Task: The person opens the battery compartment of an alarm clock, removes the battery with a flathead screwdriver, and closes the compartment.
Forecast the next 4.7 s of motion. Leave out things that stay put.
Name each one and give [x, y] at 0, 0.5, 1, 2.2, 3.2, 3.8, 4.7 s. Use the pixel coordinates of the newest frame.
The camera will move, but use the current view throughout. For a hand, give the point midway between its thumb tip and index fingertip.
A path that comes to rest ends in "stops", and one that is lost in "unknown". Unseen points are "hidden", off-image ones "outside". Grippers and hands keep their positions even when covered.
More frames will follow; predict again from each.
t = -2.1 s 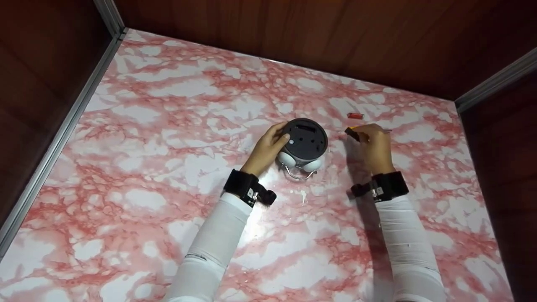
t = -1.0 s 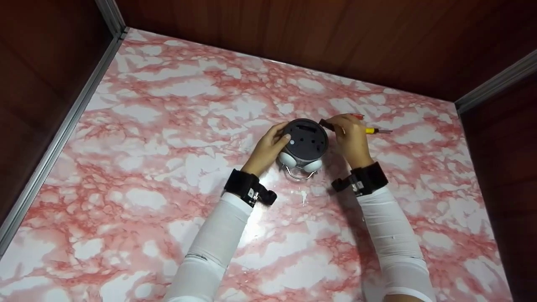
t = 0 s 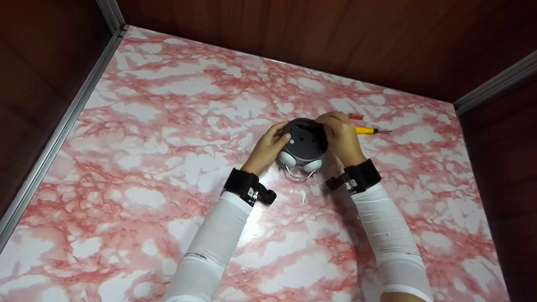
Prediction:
black battery compartment cover: [316, 125] [306, 125] stops
right hand: [325, 119] [313, 117] [311, 119] stops

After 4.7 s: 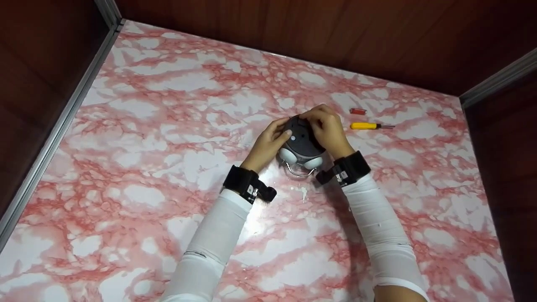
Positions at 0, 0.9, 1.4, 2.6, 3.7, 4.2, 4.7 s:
left hand: [295, 122] [295, 122] [295, 122] [295, 123] [299, 137] [300, 140] [297, 136]
right hand: [309, 114] [309, 117] [303, 123] [305, 129] [326, 138] [321, 142] [321, 143]

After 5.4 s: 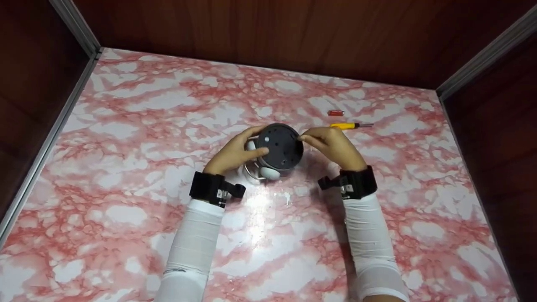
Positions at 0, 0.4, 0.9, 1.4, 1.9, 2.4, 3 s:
left hand: [272, 134] [274, 134] [268, 129] [266, 121] [274, 133] stops
right hand: [304, 138] [299, 147] [288, 150] [293, 148] [299, 144] [300, 134] [302, 131]

